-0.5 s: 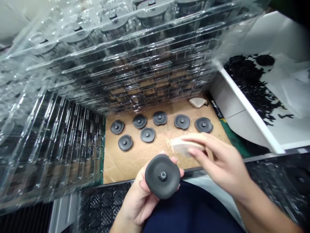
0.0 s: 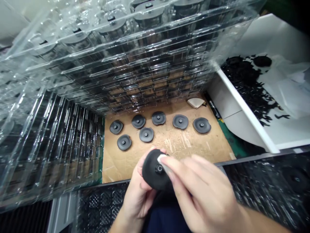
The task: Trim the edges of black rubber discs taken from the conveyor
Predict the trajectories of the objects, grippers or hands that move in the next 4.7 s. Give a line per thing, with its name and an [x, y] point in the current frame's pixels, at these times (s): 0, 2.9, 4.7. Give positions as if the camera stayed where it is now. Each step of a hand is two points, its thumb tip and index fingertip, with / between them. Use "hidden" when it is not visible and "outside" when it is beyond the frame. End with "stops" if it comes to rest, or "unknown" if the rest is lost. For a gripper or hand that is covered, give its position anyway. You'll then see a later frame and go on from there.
white triangular pad: [163, 160] [125, 164] [142, 149]
right hand: [175, 179]/[162, 167] [147, 163]/[134, 166] [159, 152]/[146, 156]

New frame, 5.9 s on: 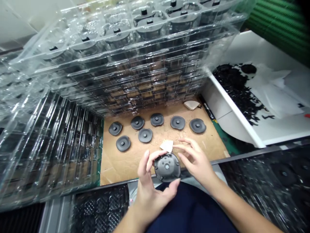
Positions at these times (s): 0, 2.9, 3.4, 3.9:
black rubber disc: hidden outside outside [162, 178]

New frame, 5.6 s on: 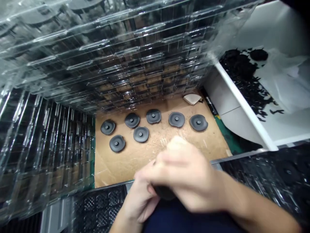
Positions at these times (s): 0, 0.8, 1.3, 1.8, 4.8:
white triangular pad: hidden [167, 154] [146, 189] [128, 169] [152, 159]
black rubber disc: hidden [145, 158] [146, 169] [149, 160] [151, 186]
right hand: [162, 172]/[145, 173] [169, 154]/[164, 148] [143, 181]/[129, 183] [150, 192]/[131, 182] [161, 167]/[147, 161]

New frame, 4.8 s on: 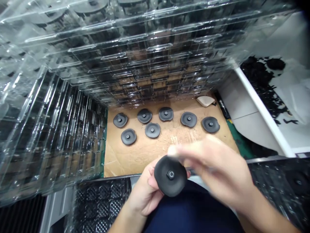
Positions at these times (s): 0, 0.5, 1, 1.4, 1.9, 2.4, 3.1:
white triangular pad: [172, 151] [166, 152] [174, 151] [178, 151] [155, 160] [173, 151] [167, 149]
black rubber disc: [170, 175] [167, 177] [163, 178] [160, 158] [159, 171] [164, 170] [171, 168]
right hand: [183, 158]/[169, 151] [172, 152]/[156, 155] [169, 157]/[148, 166] [180, 150]/[174, 148] [171, 169]/[155, 165] [185, 151]/[170, 152] [187, 162]/[174, 157]

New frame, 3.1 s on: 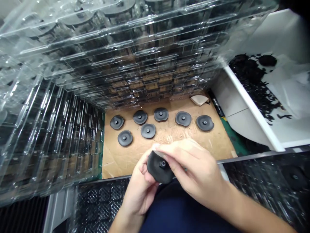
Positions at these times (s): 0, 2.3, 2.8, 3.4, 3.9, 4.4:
white triangular pad: [155, 148] [171, 149] [152, 167] [166, 141] [173, 143] [145, 164]
black rubber disc: [161, 166] [162, 182] [162, 179] [152, 168] [151, 155] [156, 155]
left hand: [153, 173]/[157, 146] [155, 174]/[174, 162] [164, 179]/[167, 159] [143, 173]/[155, 151] [143, 158]/[151, 147] [155, 164]/[153, 144]
right hand: [175, 160]/[162, 155] [173, 147]/[166, 145] [163, 180]/[147, 180] [169, 142]/[160, 142] [173, 148]/[170, 139] [160, 169]/[147, 160]

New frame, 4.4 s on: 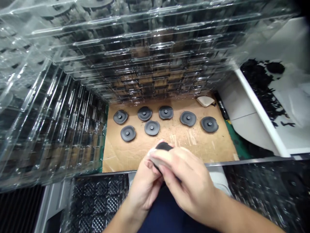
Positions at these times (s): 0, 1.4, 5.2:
white triangular pad: [155, 159] [167, 181] [179, 142]
black rubber disc: [163, 151] [165, 170] hidden
left hand: [162, 160]/[159, 140] [181, 178]/[179, 166] unknown
right hand: [169, 165]/[156, 155] [183, 195]/[162, 207] unknown

